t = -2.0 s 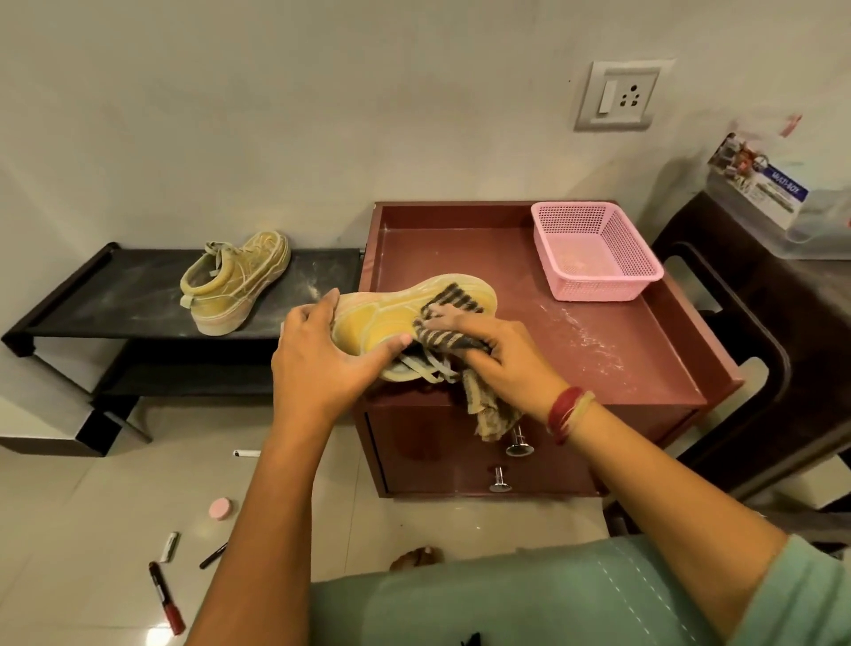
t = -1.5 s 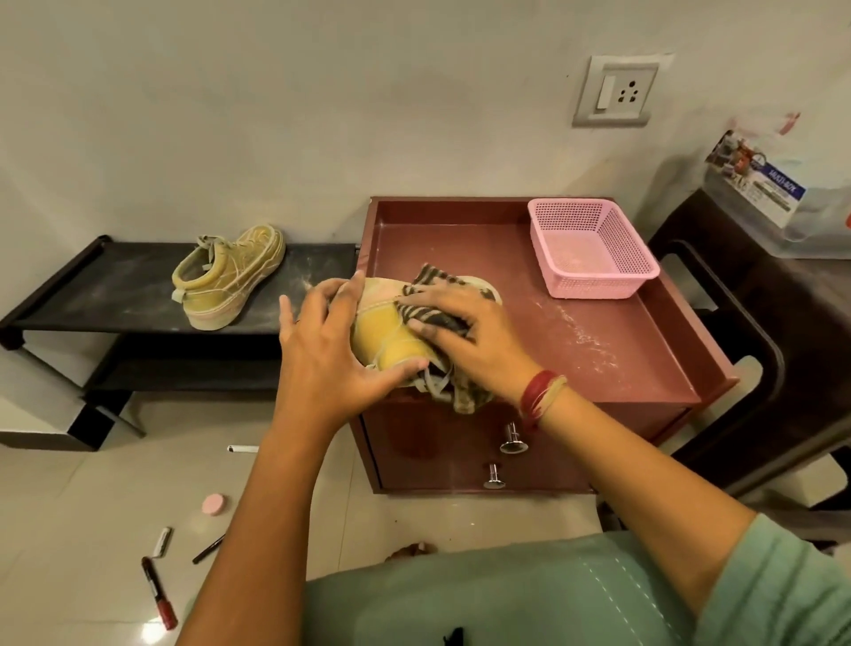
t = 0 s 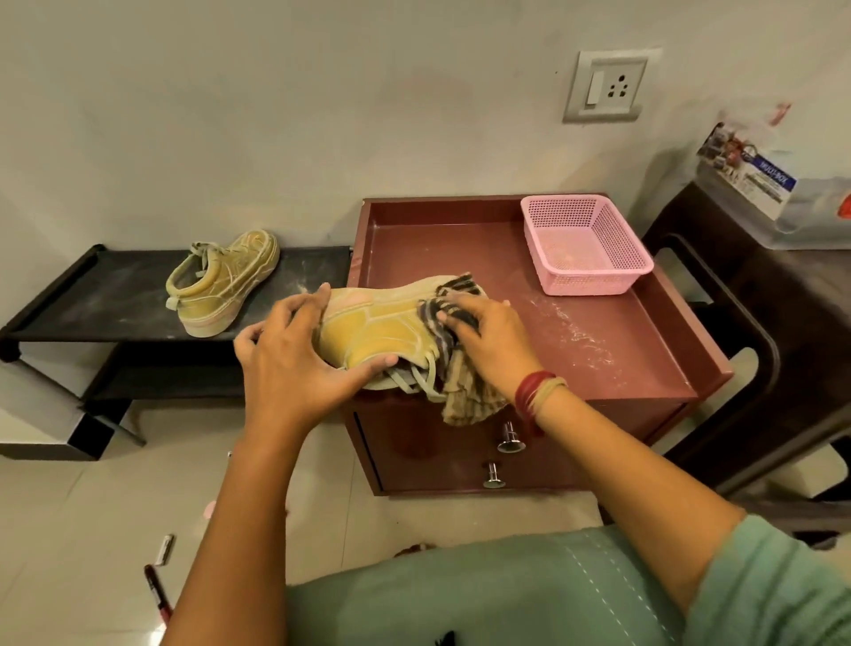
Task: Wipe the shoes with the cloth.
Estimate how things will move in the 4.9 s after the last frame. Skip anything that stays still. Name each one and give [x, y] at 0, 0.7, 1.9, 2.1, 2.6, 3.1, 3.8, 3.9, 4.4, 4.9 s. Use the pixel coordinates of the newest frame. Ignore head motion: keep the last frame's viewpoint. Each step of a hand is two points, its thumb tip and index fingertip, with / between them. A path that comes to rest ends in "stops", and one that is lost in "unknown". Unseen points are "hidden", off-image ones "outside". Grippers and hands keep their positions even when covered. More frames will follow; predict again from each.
striped cloth: [461, 349] [441, 340] [504, 328] [454, 340] [451, 349] [445, 360] [439, 359] [437, 357] [440, 344] [452, 354]
left hand: [394, 354]/[325, 284] [392, 344]/[338, 287] [388, 343]/[336, 284] [392, 346]/[336, 285] [394, 354]/[337, 291] stops
right hand: [440, 309]/[435, 294] [412, 341]/[401, 314] [526, 266]/[516, 268] [437, 290]/[426, 281] [433, 296]/[429, 290] [400, 308]/[400, 307] [391, 305]/[392, 301] [374, 321]/[373, 316] [392, 315]/[386, 310] [428, 302]/[426, 292]

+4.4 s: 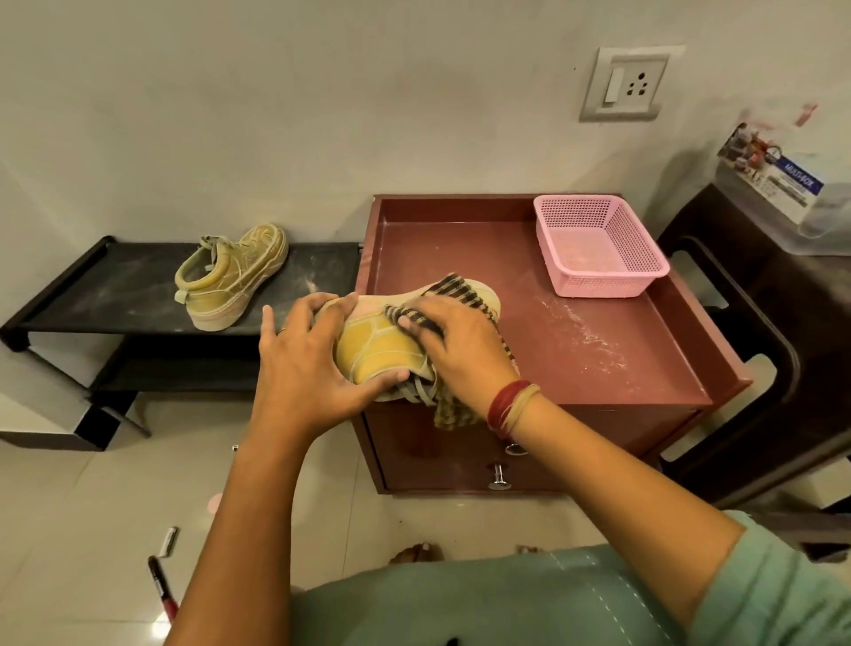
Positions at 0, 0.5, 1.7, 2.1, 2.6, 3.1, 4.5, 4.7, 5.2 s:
yellow sneaker: [402, 341] [404, 337] [396, 329] stops
striped cloth: [452, 344] [464, 354] [474, 356] [496, 326] [465, 355] [473, 353] [461, 344] [495, 352] [485, 345]
left hand: [410, 367]/[353, 298] [408, 364]/[350, 294] [394, 333]/[347, 287] [392, 333]/[345, 283] [385, 350]/[349, 280] [384, 345]/[344, 280] [380, 341]/[348, 282] [374, 336]/[343, 280] [372, 336]/[342, 281]
right hand: [404, 313]/[398, 308] [441, 301]/[438, 290] [453, 307]/[453, 280] [507, 261]/[496, 262] [443, 299]/[448, 282] [469, 298]/[473, 282] [460, 331]/[452, 288] [495, 299]/[499, 294] [477, 297]/[481, 275]

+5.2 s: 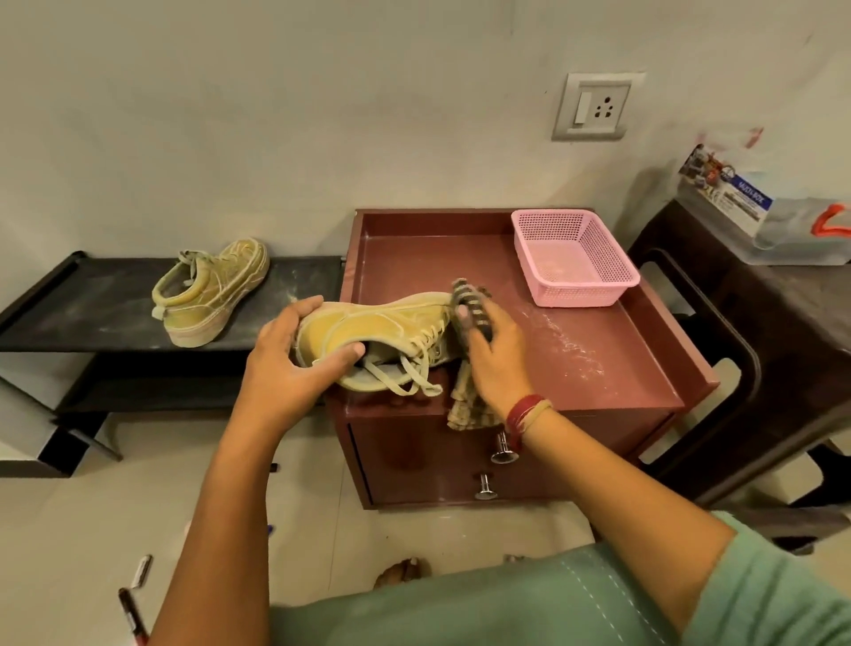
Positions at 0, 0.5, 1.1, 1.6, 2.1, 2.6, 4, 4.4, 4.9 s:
yellow sneaker: [378, 341] [377, 342] [380, 336] [388, 326] [423, 310] [476, 316] [452, 313] [422, 318] [388, 333]
striped cloth: [469, 354] [434, 359] [457, 349] [478, 357] [556, 313] [541, 268] [509, 314] [469, 308] [451, 351]
left hand: [359, 348]/[327, 294] [365, 355]/[296, 316] [363, 327]/[292, 319] [386, 352]/[304, 310] [458, 331]/[342, 235] [521, 357]/[443, 237] [508, 357]/[417, 245] [475, 360]/[381, 258] [431, 370]/[329, 276]
right hand: [460, 308]/[464, 286] [415, 338]/[414, 304] [438, 328]/[430, 294] [489, 314]/[483, 315] [570, 240]/[547, 242] [504, 266]/[474, 227] [513, 280]/[464, 239] [478, 316]/[432, 263] [457, 311]/[419, 261]

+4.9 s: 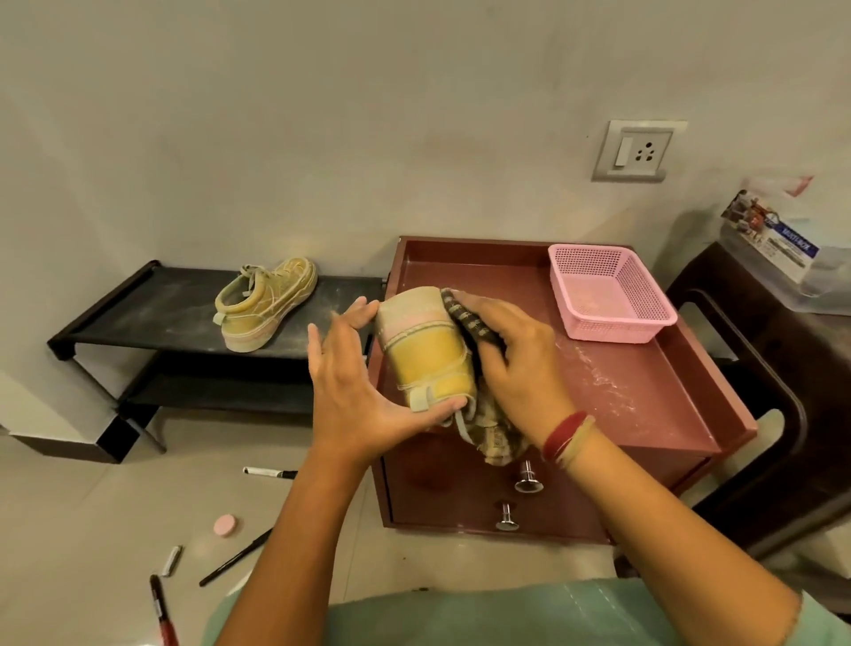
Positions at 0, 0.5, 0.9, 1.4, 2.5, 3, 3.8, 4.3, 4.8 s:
yellow sneaker: [427, 350] [412, 353] [411, 356] [413, 356] [415, 372] [421, 373] [429, 373] stops
striped cloth: [483, 373] [472, 376] [471, 375] [469, 371] [443, 367] [453, 374] [503, 381] [470, 370] [480, 376]
left hand: [464, 387]/[378, 296] [447, 388]/[361, 304] [446, 392]/[361, 309] [446, 393]/[360, 320] [422, 420]/[359, 329] [431, 415]/[376, 326] [421, 423]/[383, 320] [403, 426]/[381, 323] [402, 424]/[384, 322]
right hand: [491, 336]/[458, 288] [475, 336]/[440, 296] [472, 341]/[436, 299] [469, 341]/[430, 302] [425, 354]/[397, 329] [415, 338]/[407, 320] [502, 337]/[485, 317] [448, 361]/[422, 333] [454, 338]/[441, 319]

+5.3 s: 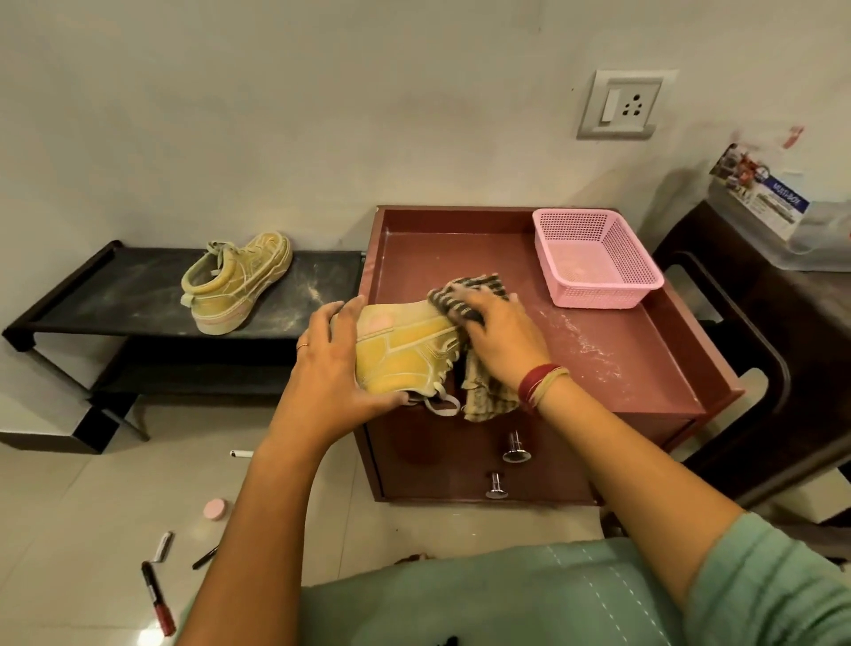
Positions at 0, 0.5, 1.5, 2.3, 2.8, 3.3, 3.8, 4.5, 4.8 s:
yellow sneaker: [414, 349] [411, 345] [409, 342] [412, 335] [411, 333] [409, 334] [411, 335] [410, 331] [412, 327]
striped cloth: [479, 346] [483, 348] [459, 341] [509, 345] [494, 350] [502, 346] [496, 358] [411, 319] [497, 340]
left hand: [409, 398]/[362, 295] [403, 392]/[358, 294] [409, 380]/[355, 280] [407, 380]/[355, 281] [407, 378]/[357, 282] [404, 380]/[352, 281] [403, 385]/[358, 277] [413, 373]/[330, 239] [410, 372]/[334, 247]
right hand: [461, 308]/[449, 283] [459, 305]/[455, 276] [435, 325]/[422, 292] [523, 282]/[515, 283] [473, 302]/[471, 277] [503, 290]/[498, 276] [483, 308]/[483, 282] [375, 321]/[362, 271] [477, 286]/[479, 281]

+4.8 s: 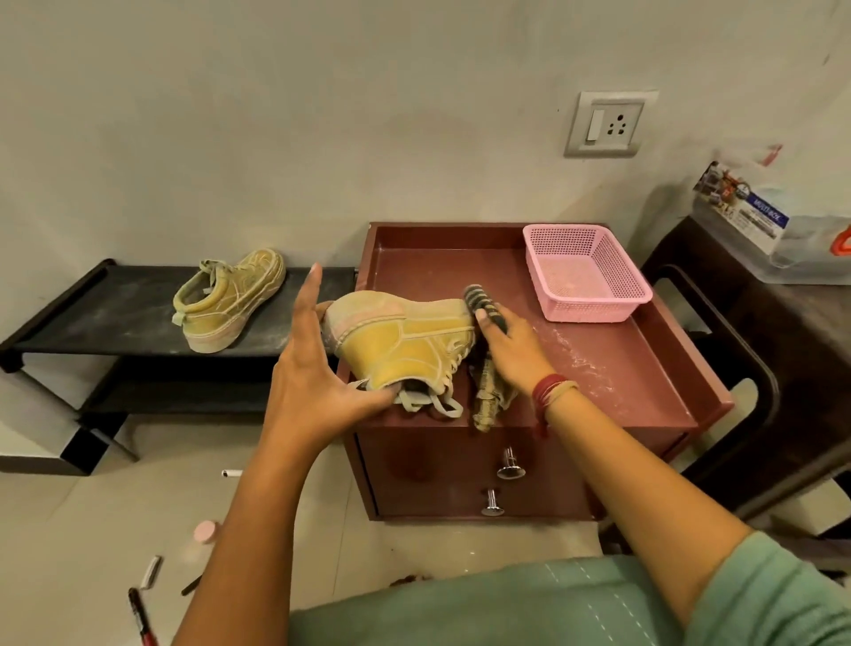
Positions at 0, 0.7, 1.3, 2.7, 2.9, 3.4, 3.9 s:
striped cloth: [488, 356] [460, 351] [466, 360] [409, 332] [438, 346] [489, 373] [517, 344]
left hand: [400, 390]/[323, 267] [394, 388]/[351, 291] [379, 389]/[338, 293] [405, 383]/[308, 259] [402, 390]/[310, 267] [386, 384]/[342, 286] [378, 372]/[336, 269]
right hand: [467, 302]/[470, 297] [442, 307]/[443, 285] [459, 317]/[462, 297] [343, 321]/[332, 282] [408, 325]/[410, 290] [470, 315]/[477, 307] [518, 281]/[505, 285]

